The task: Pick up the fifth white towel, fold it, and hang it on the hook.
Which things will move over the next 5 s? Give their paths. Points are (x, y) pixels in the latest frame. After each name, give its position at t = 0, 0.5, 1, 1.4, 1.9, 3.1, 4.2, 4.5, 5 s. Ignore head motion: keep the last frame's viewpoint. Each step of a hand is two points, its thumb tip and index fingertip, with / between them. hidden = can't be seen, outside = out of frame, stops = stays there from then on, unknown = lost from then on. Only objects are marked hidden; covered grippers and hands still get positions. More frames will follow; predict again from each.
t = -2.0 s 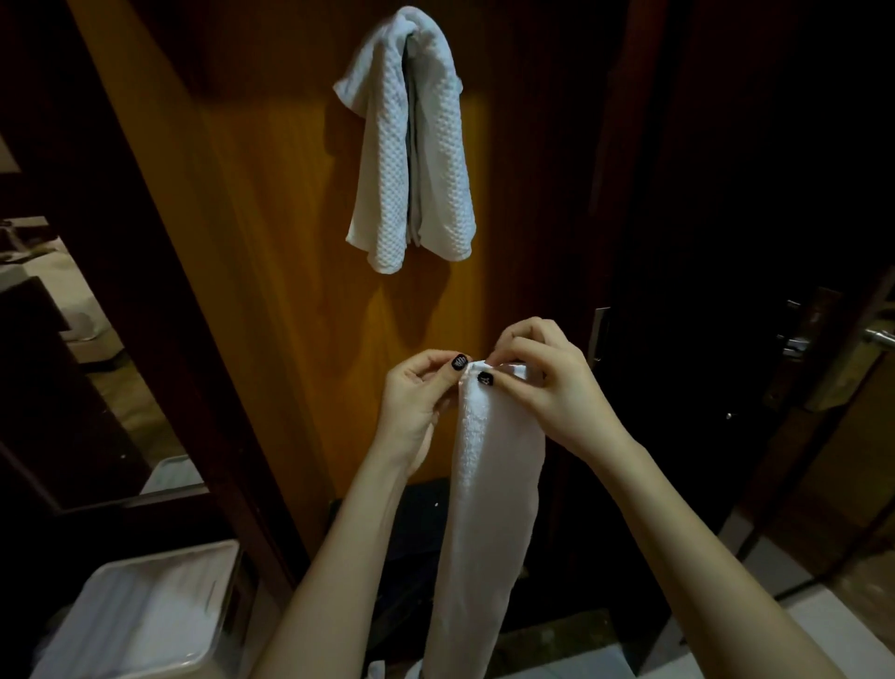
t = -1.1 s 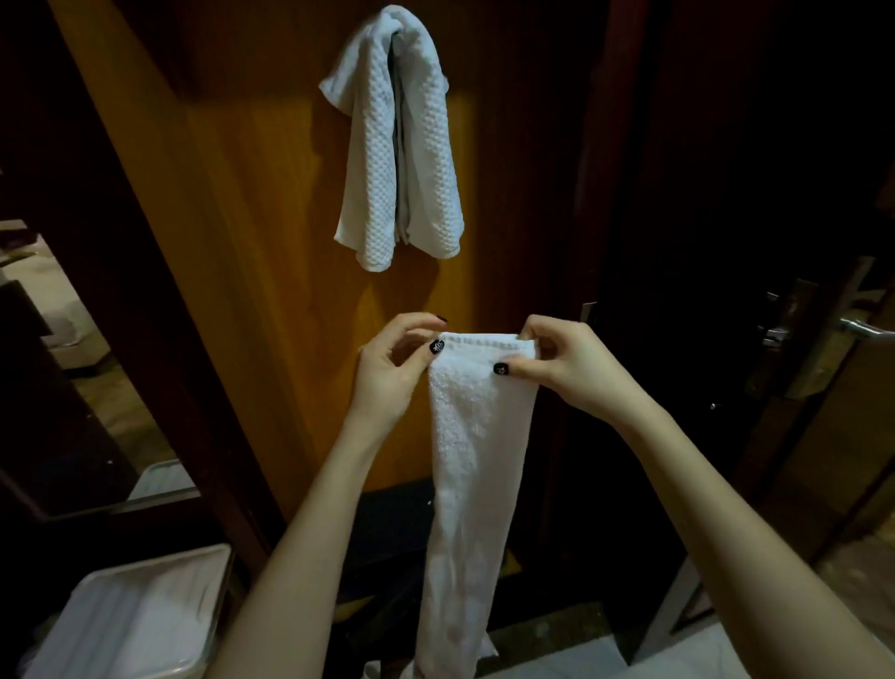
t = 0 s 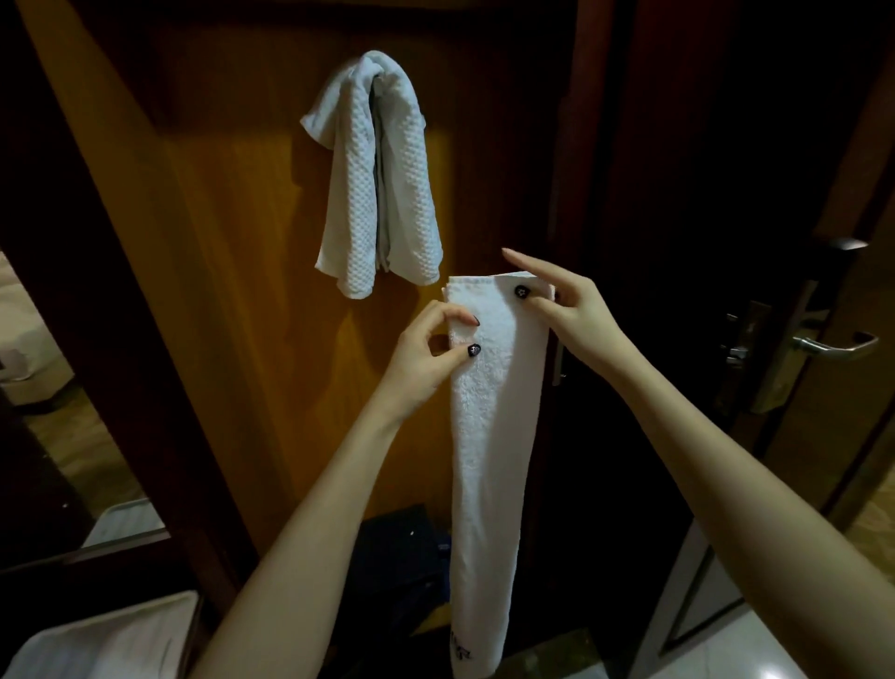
smooth white towel with logo: (489, 483) (463, 469) (495, 422) (523, 388) (596, 376) (352, 126) (331, 42) (352, 48) (362, 52)
left hand: (478, 346)/(478, 320) (445, 306)/(463, 290) (456, 363)/(444, 324) (519, 457)/(495, 453) (523, 437)/(498, 433) (272, 133)/(234, 91) (276, 47)/(254, 22) (283, 72)/(272, 52) (306, 100)/(294, 80)
right hand: (520, 296)/(504, 247) (508, 321)/(482, 294) (514, 251)/(476, 236) (558, 253)/(534, 230) (695, 257)/(677, 230) (557, 122)/(534, 95) (490, 71)/(476, 54) (490, 113)/(491, 93) (475, 165)/(475, 154)

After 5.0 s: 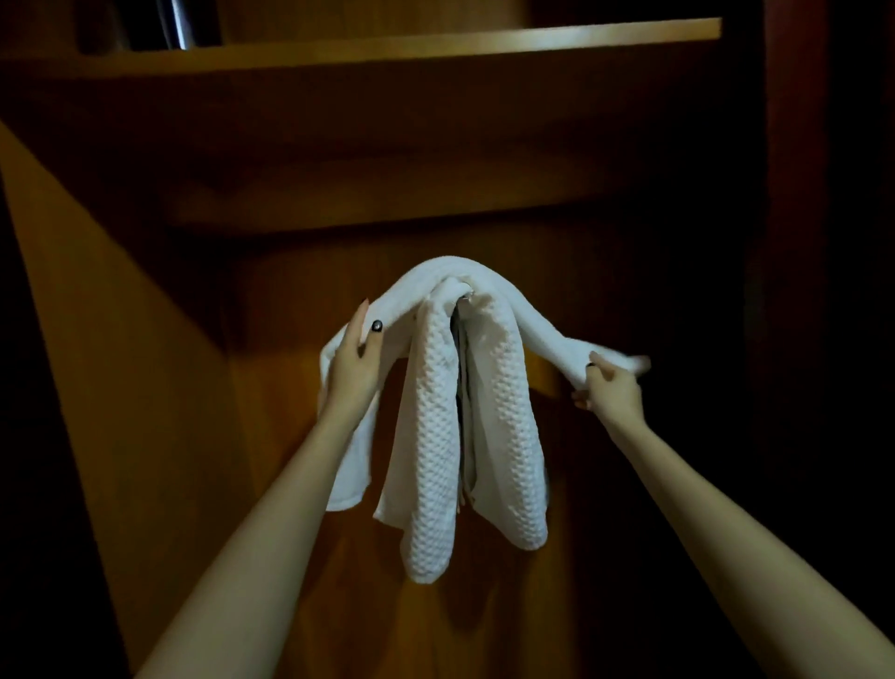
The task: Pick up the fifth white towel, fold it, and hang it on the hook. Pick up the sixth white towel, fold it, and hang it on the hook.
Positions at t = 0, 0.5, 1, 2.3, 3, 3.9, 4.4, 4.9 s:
smooth white towel with logo: (445, 267) (446, 272) (452, 274) (469, 280) (574, 572) stops
left hand: (375, 326)/(364, 303) (392, 398)/(405, 404) (395, 432)/(393, 434) (418, 501)/(416, 468) outside outside outside outside
right hand: (595, 370)/(593, 352) (569, 418)/(551, 417) (542, 396)/(534, 382) (540, 487)/(533, 435) outside outside outside outside

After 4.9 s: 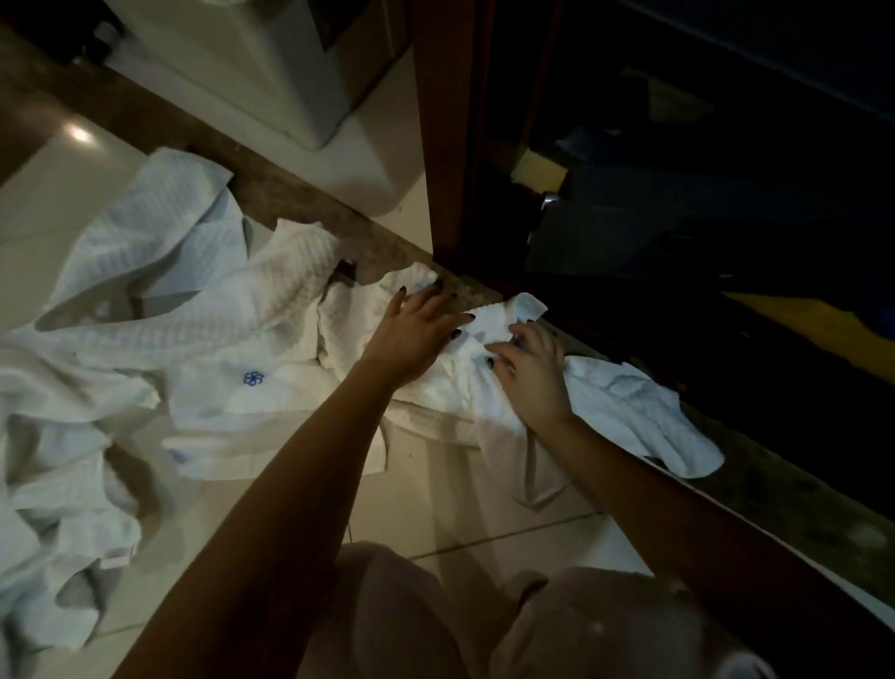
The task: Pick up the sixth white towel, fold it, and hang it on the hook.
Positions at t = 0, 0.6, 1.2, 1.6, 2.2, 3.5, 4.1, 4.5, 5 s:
waffle-textured white towel: (501, 406) (514, 420) hidden hidden hidden hidden hidden hidden hidden
left hand: (454, 332)/(468, 310) (476, 335)/(480, 328) unknown
right hand: (498, 365)/(492, 356) (570, 348)/(551, 351) unknown

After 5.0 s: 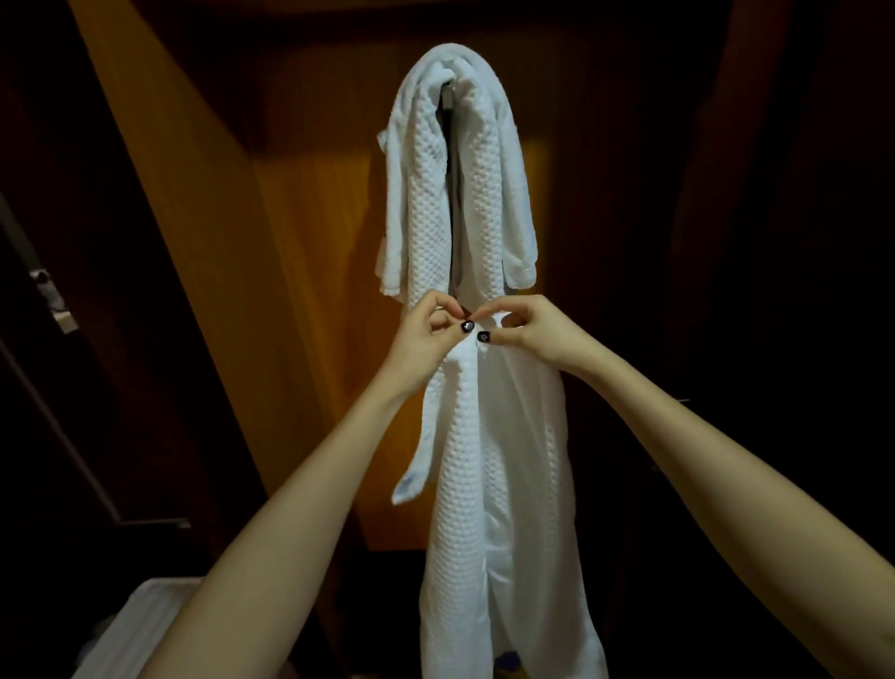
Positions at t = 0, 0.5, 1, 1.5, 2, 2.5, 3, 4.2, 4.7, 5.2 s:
waffle-textured white towel: (501, 511) (480, 482) (506, 450) (514, 475) (539, 476) (523, 460) (520, 481) (490, 507) (483, 509) (476, 510)
left hand: (467, 326)/(459, 319) (463, 348)/(462, 306) (407, 380)/(411, 362) (349, 336)/(357, 331) (526, 381)/(497, 333) (485, 375)/(476, 330) (425, 425)/(432, 417) (460, 360)/(465, 352) (467, 354)/(468, 352) (453, 351)/(454, 352)
right hand: (480, 335)/(470, 325) (482, 304)/(489, 309) (537, 268)/(538, 276) (574, 297)/(573, 299) (518, 282)/(521, 289) (526, 286)/(530, 293) (552, 320)/(550, 322) (483, 352)/(482, 357) (492, 361)/(496, 362) (476, 364)/(489, 370)

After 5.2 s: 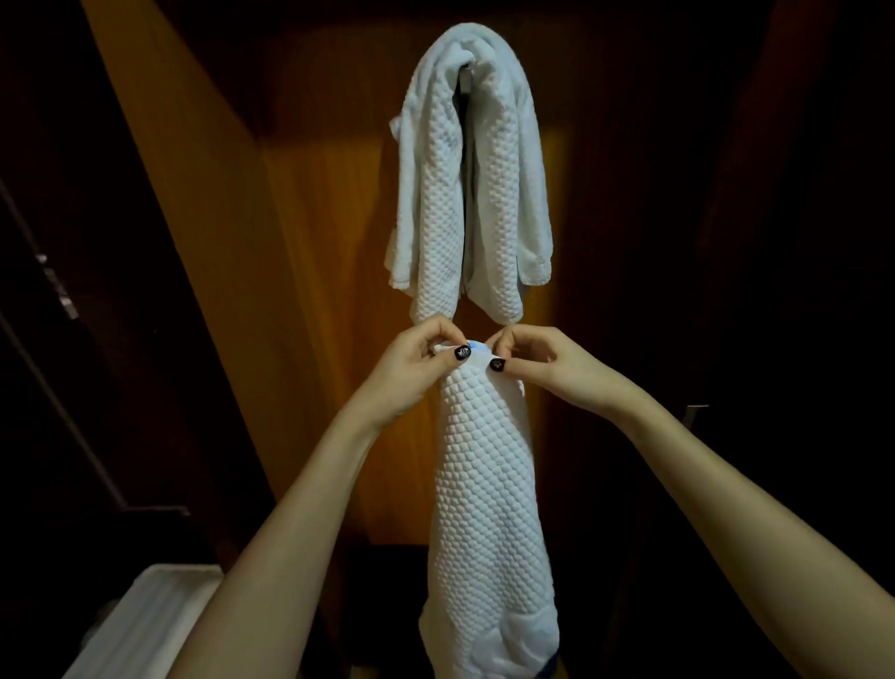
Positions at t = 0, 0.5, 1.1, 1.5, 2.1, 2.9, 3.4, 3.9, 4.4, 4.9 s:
waffle-textured white towel: (487, 518) (500, 522) (484, 474) (448, 468) (504, 504) (477, 509) (486, 508) (508, 507) (492, 503) (482, 482)
left hand: (466, 350)/(467, 350) (453, 362)/(441, 359) (434, 288)/(427, 287) (382, 289)/(375, 286) (407, 360)/(402, 356) (466, 350)/(461, 338) (460, 341)/(464, 327) (488, 351)/(482, 316) (469, 332)/(461, 297) (434, 309)/(423, 268)
right hand: (489, 364)/(503, 371) (489, 353)/(506, 365) (538, 358)/(561, 361) (555, 360)/(577, 371) (568, 339)/(566, 335) (497, 365)/(502, 362) (473, 347)/(475, 347) (483, 325)/(489, 326) (524, 357)/(548, 352) (508, 288)/(529, 302)

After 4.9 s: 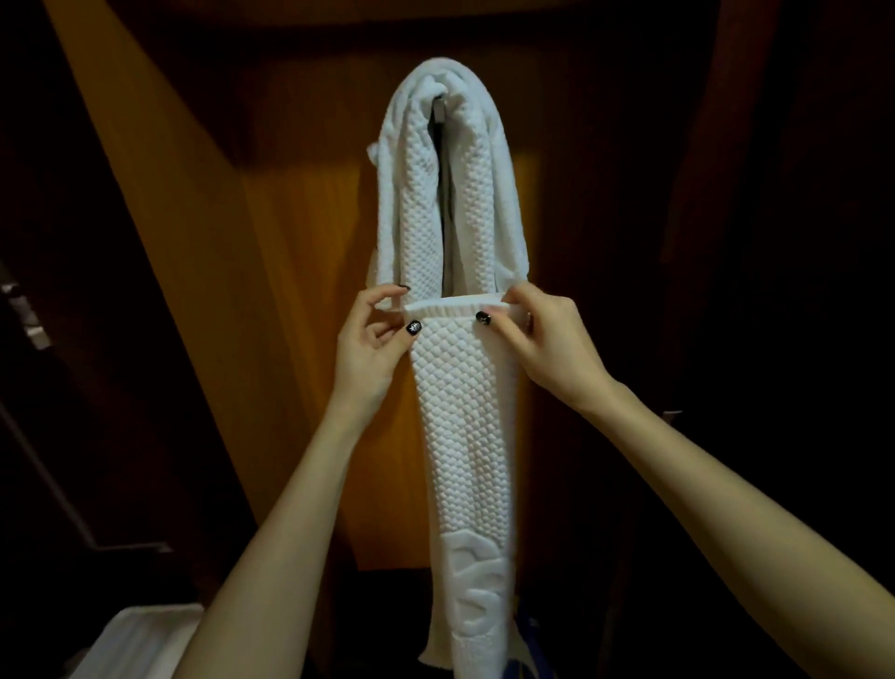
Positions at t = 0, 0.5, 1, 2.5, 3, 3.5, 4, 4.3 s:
waffle-textured white towel: (471, 497) (510, 488) (494, 455) (528, 417) (575, 469) (575, 522) (570, 464) (567, 420)
left hand: (418, 329)/(406, 290) (489, 379)/(492, 333) (476, 288)/(489, 258) (529, 336)/(509, 279) (558, 402)/(539, 341) (551, 476)/(544, 411) (535, 404)/(531, 376) (516, 370)/(507, 341)
right hand: (488, 307)/(509, 319) (501, 276)/(498, 233) (522, 328)/(534, 266) (555, 409)/(600, 349) (596, 368)/(637, 313) (606, 409)/(640, 346) (612, 467)/(662, 393) (618, 506)/(658, 411)

